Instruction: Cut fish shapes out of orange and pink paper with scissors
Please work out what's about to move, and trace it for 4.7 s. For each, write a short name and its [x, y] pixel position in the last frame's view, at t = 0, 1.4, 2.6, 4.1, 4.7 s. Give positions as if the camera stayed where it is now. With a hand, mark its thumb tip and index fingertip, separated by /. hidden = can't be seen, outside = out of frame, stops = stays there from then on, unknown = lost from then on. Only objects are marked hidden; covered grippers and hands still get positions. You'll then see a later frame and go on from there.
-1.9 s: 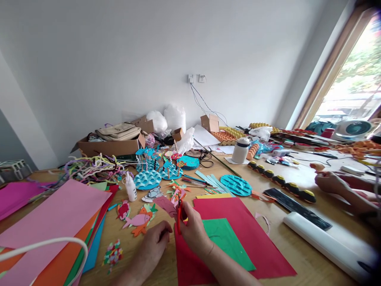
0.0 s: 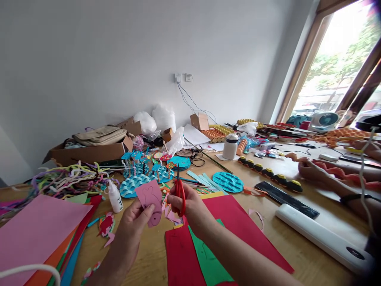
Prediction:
red-handled scissors: [179, 191] [170, 231] [177, 229] stops
right hand: [165, 197]/[172, 195] [162, 230]/[172, 235] [162, 227]/[170, 239] [160, 226]/[169, 242] [162, 223]/[172, 243]

